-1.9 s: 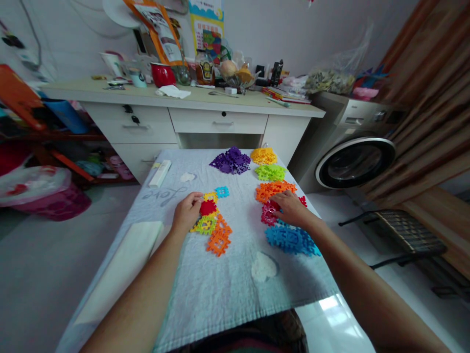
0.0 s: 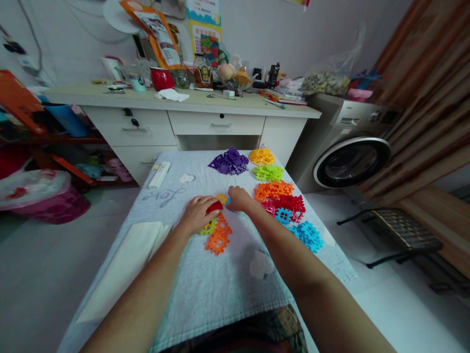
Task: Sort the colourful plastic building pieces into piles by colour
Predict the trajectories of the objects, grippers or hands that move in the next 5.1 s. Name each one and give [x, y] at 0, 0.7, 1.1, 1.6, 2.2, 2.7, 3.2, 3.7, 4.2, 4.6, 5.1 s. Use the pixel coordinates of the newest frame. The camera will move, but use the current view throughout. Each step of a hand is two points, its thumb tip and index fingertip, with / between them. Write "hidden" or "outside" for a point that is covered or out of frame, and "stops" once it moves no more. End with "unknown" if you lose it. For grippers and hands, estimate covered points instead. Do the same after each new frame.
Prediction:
blue square frame piece: [228, 200] [247, 196] [279, 224] [282, 233] hidden hidden hidden hidden hidden hidden hidden
blue openwork piece: [283, 216] [283, 216] [283, 216] [283, 216] [283, 216] [281, 216] [288, 216] [297, 226] [299, 227] hidden hidden
left hand: [218, 211]/[220, 201] [217, 210]/[218, 201] [210, 206]/[211, 198] stops
right hand: [227, 207]/[230, 194] [246, 195]/[240, 193] [280, 223]/[276, 219] [285, 230]/[281, 226] [291, 222]/[285, 219] [286, 213]/[280, 209] [294, 213]/[293, 213] [300, 225]/[298, 223] [297, 225]/[293, 226] [295, 206]/[290, 204] [292, 207]/[289, 206]

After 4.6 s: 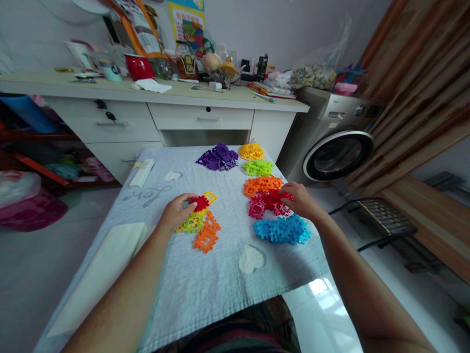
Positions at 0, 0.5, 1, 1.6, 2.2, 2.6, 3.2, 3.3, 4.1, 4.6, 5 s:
orange square piece: [205, 241] [205, 241] [205, 241] [205, 241] [205, 241] [205, 241] [205, 241] [205, 241] [205, 241] [208, 224] [213, 216]
right hand: [283, 199]/[278, 198] [281, 201]/[278, 200] [281, 203]/[279, 200] [279, 198]/[274, 196] [261, 193]/[257, 196] [256, 192]/[250, 192] [253, 196]/[247, 197] [253, 195]/[247, 195] [211, 237]/[206, 221] [204, 234]/[205, 214] [221, 213]/[210, 201]

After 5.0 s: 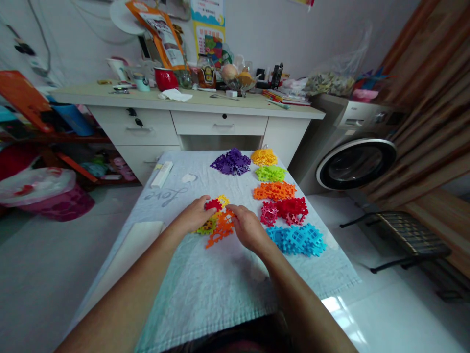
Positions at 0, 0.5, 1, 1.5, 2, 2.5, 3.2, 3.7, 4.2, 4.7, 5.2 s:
orange square piece: [227, 220] [289, 181] [285, 186] hidden hidden hidden hidden hidden hidden hidden hidden
orange openwork piece: [224, 230] [224, 230] [224, 230] [224, 230] [221, 227] [223, 226] [263, 187] [282, 185] [284, 185] [284, 189] [283, 189]
left hand: [215, 210]/[212, 200] [222, 240]/[214, 212] [221, 235]/[216, 214] [221, 236]/[211, 213] [212, 233]/[212, 212] [210, 232]/[212, 213] [214, 235]/[214, 220] [215, 236]/[216, 222] [212, 231]/[213, 222] stops
right hand: [235, 218]/[225, 205] [294, 180]/[292, 180] [288, 187]/[286, 187] [266, 196]/[264, 194] [223, 224]/[220, 216] [228, 223]/[224, 211] [268, 189]/[260, 183] [288, 183]/[281, 180] [289, 182]/[283, 179] [289, 188]/[288, 186] [288, 191]/[287, 189]

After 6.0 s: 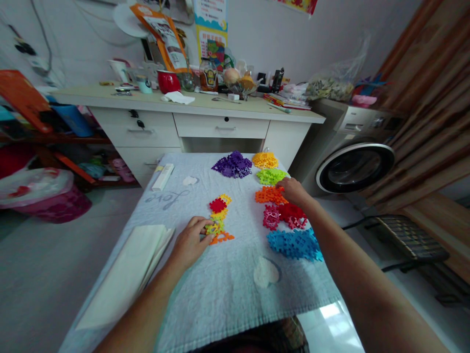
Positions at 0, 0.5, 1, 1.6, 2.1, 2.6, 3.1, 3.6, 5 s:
orange triangle piece: [223, 237] [214, 241] [227, 235] [278, 190] [270, 191] hidden hidden hidden hidden
lime green piece: [213, 228] [208, 223] [207, 224] [208, 226] [208, 227] [207, 226] [209, 226] [210, 224] [274, 175]
left hand: [212, 234]/[215, 226] [206, 231]/[209, 219] [210, 234]/[209, 219] [211, 239]/[208, 225] [206, 235]/[207, 222] [206, 236]/[206, 220] [204, 235]/[209, 214] [208, 234]/[209, 213] [208, 234]/[213, 220]
right hand: [284, 190]/[276, 189] [230, 234]/[225, 226] [237, 233]/[229, 225] [281, 190]/[280, 187] [273, 191]/[267, 191] [256, 200]/[251, 197] [219, 229]/[214, 225] [219, 229]/[214, 227] [274, 172]/[278, 170]

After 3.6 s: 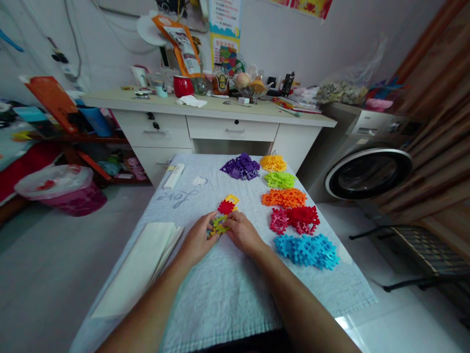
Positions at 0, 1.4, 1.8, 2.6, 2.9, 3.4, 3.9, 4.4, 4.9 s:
lime green piece: [218, 225] [282, 178] hidden hidden hidden hidden hidden hidden hidden
red solid square piece: [226, 207] [226, 207] [226, 207] [233, 199] [284, 191] [308, 212] [305, 214] [301, 214] [300, 214]
left hand: [216, 234]/[217, 213] [216, 234]/[221, 221] stops
right hand: [227, 230]/[222, 228] [282, 175]/[287, 174] [250, 192]/[248, 191] [239, 199]/[239, 202] [290, 189]/[286, 190] [312, 208]/[311, 211] [309, 209]/[306, 211] [303, 207]/[302, 208] [301, 208]/[301, 208]

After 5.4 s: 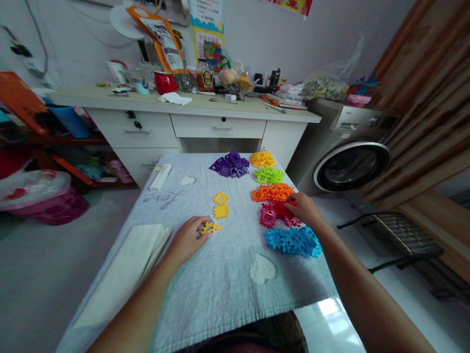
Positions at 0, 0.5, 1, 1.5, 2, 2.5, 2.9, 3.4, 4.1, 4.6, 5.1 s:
yellow solid square piece: [221, 212] [221, 212] [221, 212] [221, 212] [221, 212] [221, 212] [219, 211] [227, 210] [234, 201] [263, 158] [261, 156]
yellow triangle piece: [210, 227] [210, 228] [210, 228] [210, 228] [210, 228] [209, 228] [209, 228] [209, 227] [210, 222] [209, 217] [210, 217]
left hand: [208, 233]/[211, 222] [208, 234]/[211, 222] [208, 234]/[211, 222] [208, 234]/[211, 222] [208, 234]/[211, 222] [208, 234]/[211, 222] [205, 232]/[210, 221] [205, 232]/[210, 221] [208, 225]/[212, 217] [206, 222]/[210, 214] [205, 222]/[210, 214]
right hand: [287, 203]/[286, 203] [280, 205]/[280, 206] [280, 204]/[284, 203] [301, 204]/[303, 203] [297, 208]/[298, 207] [273, 202]/[271, 200] [224, 219]/[220, 208] [231, 210]/[230, 203] [234, 208]/[234, 198] [268, 162]/[269, 159] [264, 156]/[266, 153]

